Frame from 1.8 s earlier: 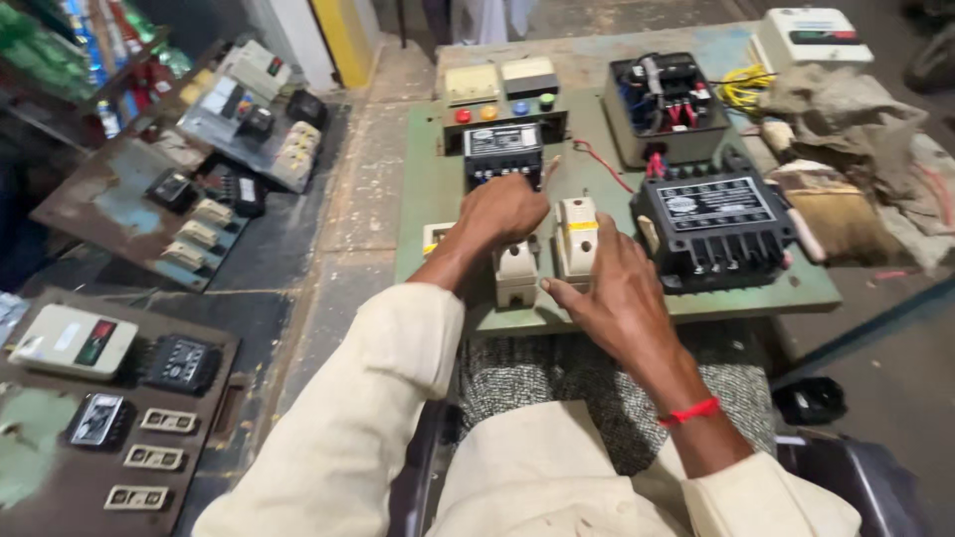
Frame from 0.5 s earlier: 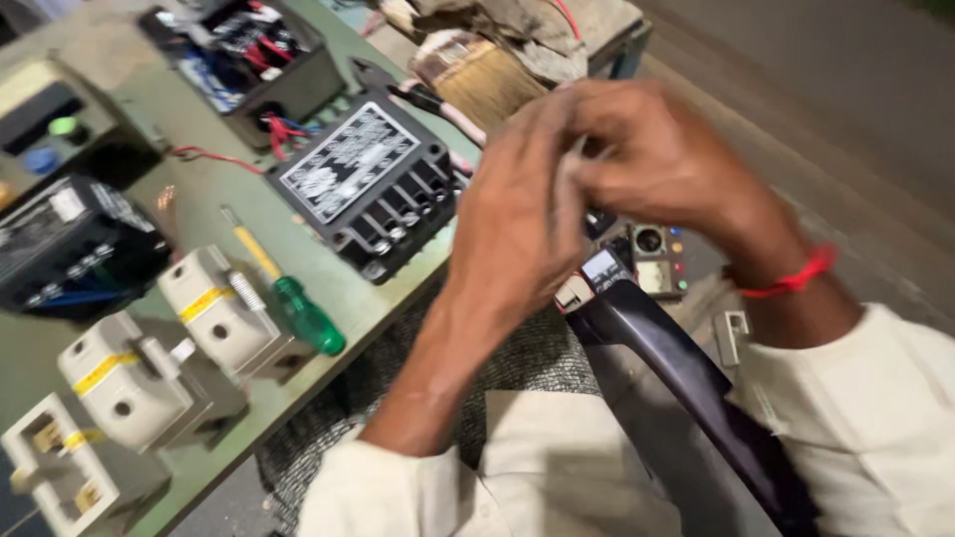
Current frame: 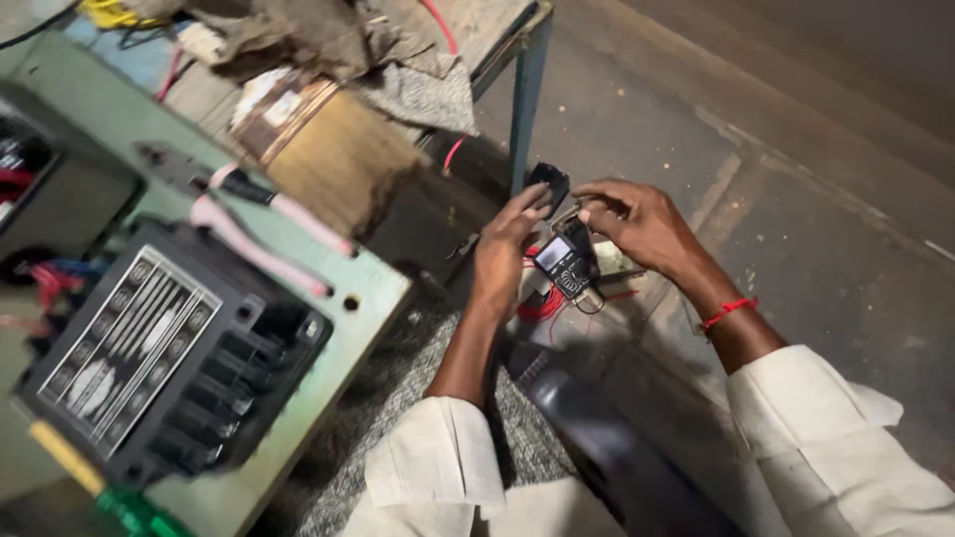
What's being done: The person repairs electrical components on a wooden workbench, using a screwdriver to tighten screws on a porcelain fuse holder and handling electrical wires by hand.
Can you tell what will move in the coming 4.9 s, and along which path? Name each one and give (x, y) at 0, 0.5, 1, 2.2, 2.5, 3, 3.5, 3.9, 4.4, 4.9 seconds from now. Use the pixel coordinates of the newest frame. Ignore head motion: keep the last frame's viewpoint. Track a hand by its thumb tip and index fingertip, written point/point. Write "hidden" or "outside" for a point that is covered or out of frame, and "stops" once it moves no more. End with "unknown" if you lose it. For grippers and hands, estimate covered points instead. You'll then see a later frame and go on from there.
white porcelain fuse carrier with yellow label: (558, 295) (558, 295) hidden hidden hidden hidden (627, 214) (579, 191) (572, 184) (571, 182)
short stranded copper wire: (519, 192) (519, 192) (519, 192) (519, 192) (519, 192) (519, 192) (519, 192) (520, 231) (535, 215) (546, 226)
left hand: (533, 217)/(542, 188) (474, 249)/(489, 242) (593, 315)/(588, 272) (610, 369)/(609, 363) (592, 355)/(598, 369) (698, 338)/(674, 279) (607, 261)/(609, 200) (500, 249)/(502, 251) (525, 250)/(527, 249) (522, 253)/(524, 243)
right hand: (584, 218)/(576, 194) (568, 256)/(562, 243) (578, 320)/(586, 317) (592, 365)/(616, 371) (593, 374)/(621, 381) (782, 420)/(810, 402) (648, 293)/(681, 230) (582, 247)/(619, 206) stops

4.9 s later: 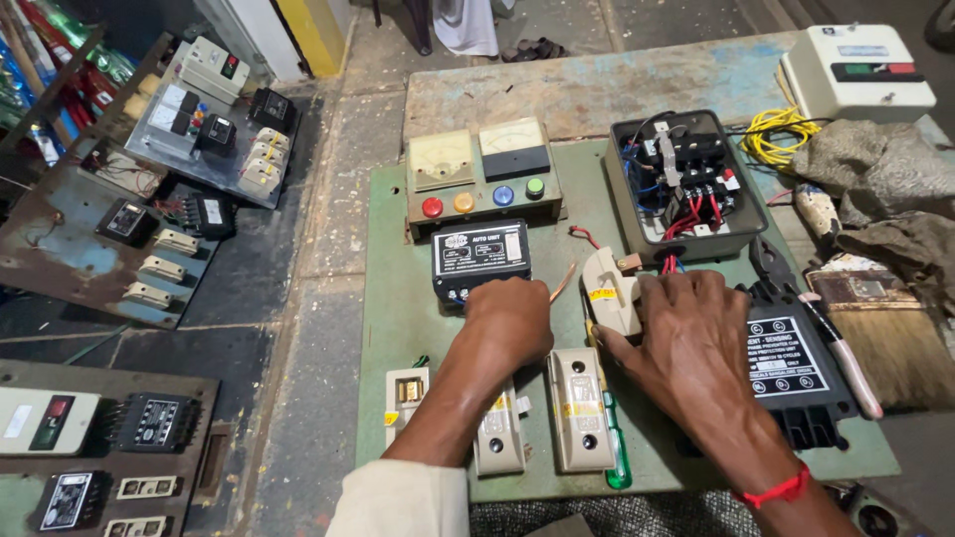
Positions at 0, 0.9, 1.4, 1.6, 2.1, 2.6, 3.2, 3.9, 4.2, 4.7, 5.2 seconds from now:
white porcelain fuse carrier with yellow label: (609, 292) (563, 249) stops
short stranded copper wire: (557, 291) (586, 277) (577, 284) (582, 286) (576, 283) (566, 284) (565, 286) (563, 286) (561, 284) stops
left hand: (532, 330)/(533, 314) (561, 311)/(571, 316) (568, 315)/(574, 332) (572, 312)/(581, 324) (566, 311)/(575, 320) (555, 303)/(564, 313) (557, 305)/(566, 313) (559, 311)/(564, 317) (552, 303)/(562, 310) (546, 296)/(554, 301) (550, 298)/(550, 303)
right hand: (606, 331)/(645, 288) (590, 293)/(579, 287) (606, 272)/(595, 264) (606, 275)/(592, 267) (604, 281)/(592, 282) (603, 286)/(591, 287) (592, 292)/(580, 294) (587, 295)/(575, 292) (588, 293)/(577, 292) (587, 294)/(576, 293) (583, 300)/(574, 291)

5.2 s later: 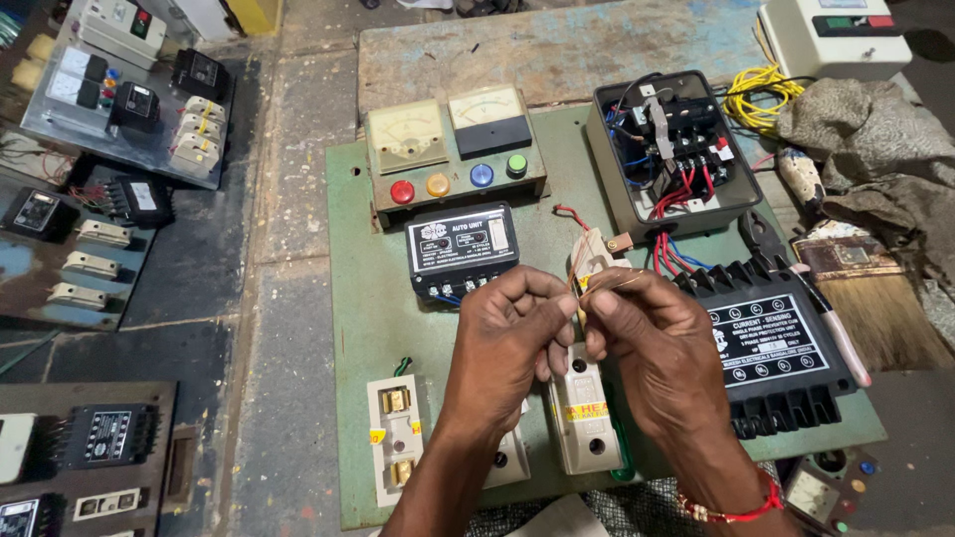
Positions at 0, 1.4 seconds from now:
right hand: (609, 298)/(598, 286) (645, 297)/(604, 277)

